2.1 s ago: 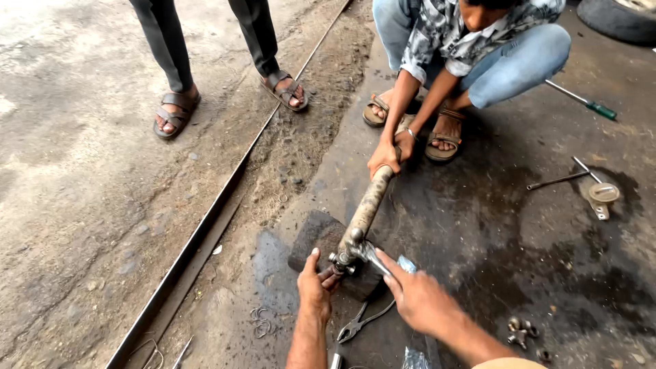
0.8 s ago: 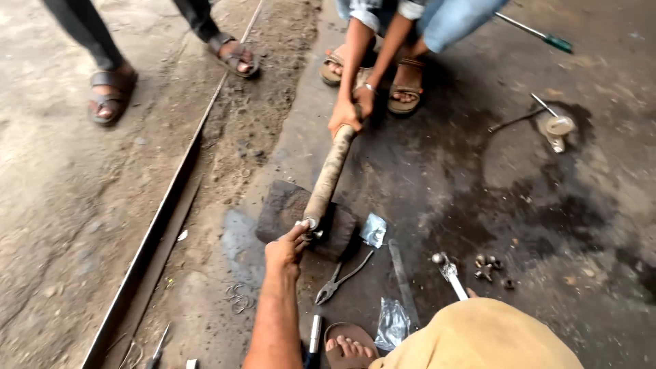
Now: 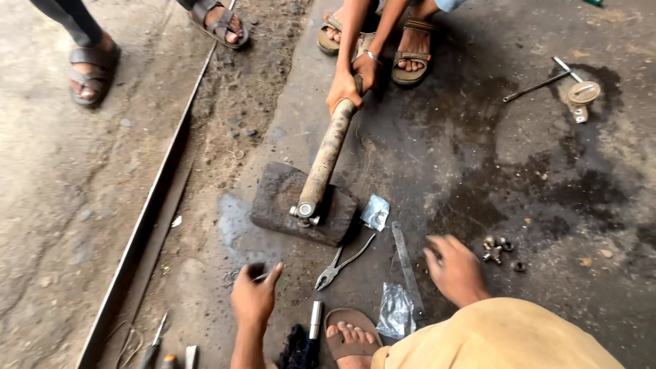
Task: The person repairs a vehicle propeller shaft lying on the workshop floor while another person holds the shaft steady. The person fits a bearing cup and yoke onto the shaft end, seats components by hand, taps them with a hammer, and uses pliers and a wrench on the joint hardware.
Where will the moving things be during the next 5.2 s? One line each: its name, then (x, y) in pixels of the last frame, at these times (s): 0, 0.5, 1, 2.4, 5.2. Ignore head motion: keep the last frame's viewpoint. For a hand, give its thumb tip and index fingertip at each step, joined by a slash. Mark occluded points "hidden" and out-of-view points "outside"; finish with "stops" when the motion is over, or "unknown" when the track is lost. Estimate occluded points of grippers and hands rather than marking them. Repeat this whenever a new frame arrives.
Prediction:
propeller shaft: (331, 144) (331, 144) (331, 144) (331, 144) (333, 117)
steel bearing cup: (256, 272) (270, 278) (286, 286) (309, 220) (268, 191)
left hand: (280, 266)/(261, 268) (224, 279)/(235, 285) (303, 275)/(299, 270) (317, 215)/(319, 219) outside
right hand: (431, 252)/(433, 240) (407, 273)/(416, 264) (369, 273)/(373, 254) (349, 234)/(353, 225) (310, 148)/(311, 160)

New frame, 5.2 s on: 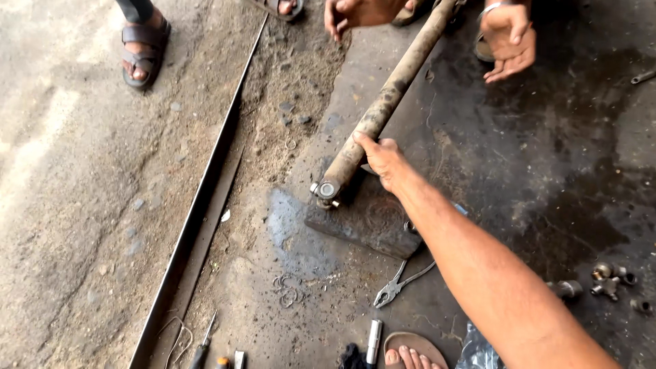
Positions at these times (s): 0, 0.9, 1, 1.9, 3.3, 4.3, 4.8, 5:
propeller shaft: (390, 97) (366, 122) stops
steel slip yoke: hidden (321, 295) (320, 297) (357, 304) (365, 322) (384, 294) (394, 303) (392, 300)
small silvery parts packet: (460, 209) (460, 209) (460, 209) (460, 209) (460, 209) (452, 220) (454, 219) (467, 220)
left hand: outside/(242, 357) (339, 321)/(332, 290) (341, 322)/(340, 291) (367, 350)/(346, 307) (379, 360)/(343, 333) (409, 321)/(391, 290) (424, 333)/(407, 286) (423, 329)/(404, 288)
right hand: (356, 133)/(354, 146) (386, 307)/(380, 291) (365, 310)/(363, 292) (395, 272)/(378, 294) (418, 290)/(425, 284) (464, 220)/(471, 218) (469, 220)/(472, 217) (480, 216)/(482, 211)

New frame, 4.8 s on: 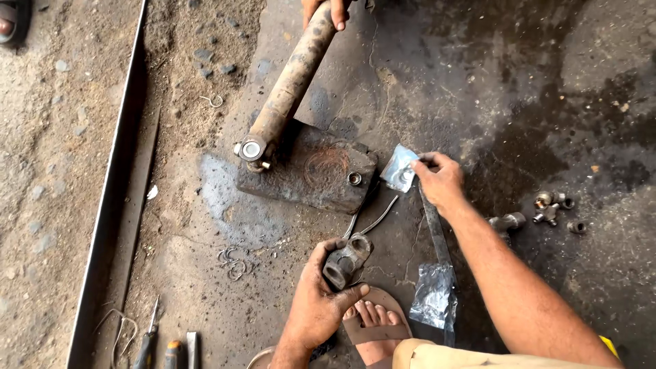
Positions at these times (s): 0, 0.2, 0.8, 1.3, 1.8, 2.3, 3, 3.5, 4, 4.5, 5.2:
steel slip yoke: (345, 262) (344, 260) (395, 243) (409, 232) (387, 247) stops
small silvery parts packet: (400, 168) (412, 168) (430, 158) (437, 159) (423, 176) (316, 273) hidden hidden hidden hidden hidden
left hand: (369, 290)/(349, 245) (369, 286)/(348, 247) (404, 266)/(376, 247) (394, 238)/(388, 221) (394, 227)/(375, 216) (335, 214)/(327, 209) outside outside outside outside outside
right hand: (414, 167)/(418, 164) (424, 162)/(427, 157) (437, 163)/(431, 156) (442, 164)/(436, 157) (428, 175)/(429, 167) (351, 218)/(350, 188) outside outside outside outside (337, 351)/(343, 342)

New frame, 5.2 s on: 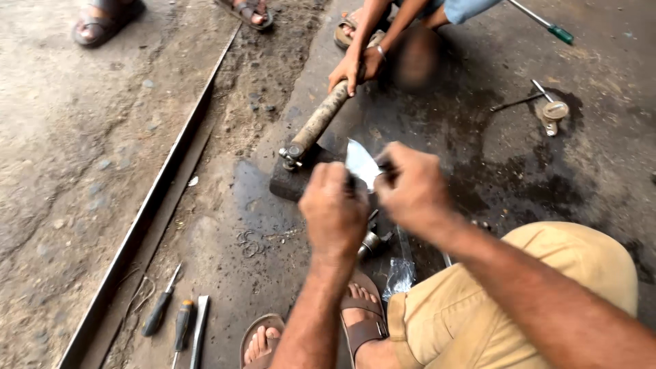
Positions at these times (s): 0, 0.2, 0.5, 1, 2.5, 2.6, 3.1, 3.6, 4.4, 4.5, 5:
small silvery parts packet: (362, 164) (370, 162) (359, 158) (310, 151) (298, 159) (297, 163) (297, 159) (310, 152) (345, 181) (358, 179) (375, 177)
black circlip: hidden hidden (339, 172) hidden hidden hidden hidden (323, 145) (400, 156) (390, 168) (394, 175)
left hand: (360, 178)/(351, 179) (363, 183)/(337, 180) (323, 162)/(337, 161) (293, 147)/(299, 144) (279, 160)/(279, 160) (279, 160)/(281, 158) (276, 159)/(277, 162) (289, 159)/(284, 158) (335, 186)/(329, 189) (350, 181)/(344, 184) (371, 177)/(375, 177)
right hand: (376, 174)/(380, 166) (390, 161)/(394, 151) (394, 149)/(395, 141) (329, 161)/(319, 156) (302, 173)/(297, 174) (300, 177)/(297, 175) (305, 171)/(304, 168) (333, 139)/(327, 142) (401, 158)/(399, 160) (393, 171)/(390, 170) (400, 175)/(394, 176)

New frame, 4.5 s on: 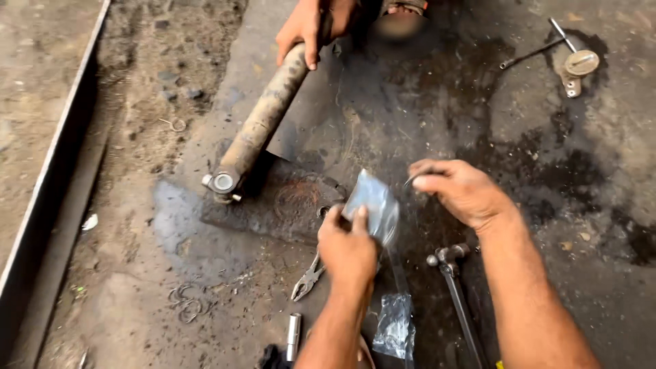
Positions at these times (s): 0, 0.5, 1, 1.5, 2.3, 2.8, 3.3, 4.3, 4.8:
small silvery parts packet: (371, 206) (394, 198) (401, 165) (404, 173) (404, 162) (411, 165) (387, 179) stops
small grease nipple: hidden hidden hidden hidden (314, 282) (317, 273) (321, 262) (265, 279) (310, 228)
left hand: (359, 207)/(351, 208) (388, 196)/(392, 192) (309, 270)/(302, 260) (288, 257)/(290, 250) (325, 287)/(320, 288) (312, 293)/(301, 288) (313, 273)/(308, 258) (247, 292)/(263, 283) (290, 298)/(286, 281)
right hand: (418, 184)/(411, 179) (427, 187)/(417, 187) (413, 161)/(413, 159) (418, 162)/(421, 157) (330, 278)/(325, 280) (419, 170)/(425, 171) (337, 251)/(333, 243) (277, 271)/(273, 262) (319, 223)/(309, 217)

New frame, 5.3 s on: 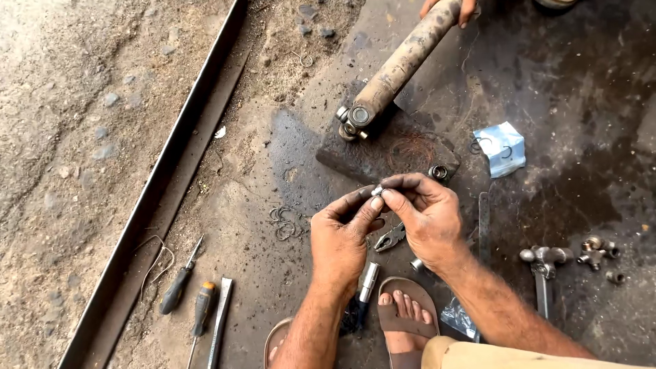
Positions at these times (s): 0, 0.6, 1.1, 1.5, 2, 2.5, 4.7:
propeller shaft: (406, 59) (406, 59) (406, 59) (406, 59) (375, 90) stops
small grease nipple: (377, 191) (346, 123) (347, 119) (348, 119) (345, 125) (348, 123) (350, 122)
left hand: (379, 201)/(380, 190) (344, 127)/(345, 131) (345, 122)/(346, 127) (346, 123)/(347, 128) (346, 131)/(342, 132) (345, 128)/(344, 122) (342, 125)/(338, 131)
right hand: (389, 195)/(385, 185) (417, 193)/(412, 184) (416, 195)/(410, 188) (426, 130)/(426, 117) (384, 88)/(373, 73) (384, 87)/(374, 70) (383, 84)/(381, 72)

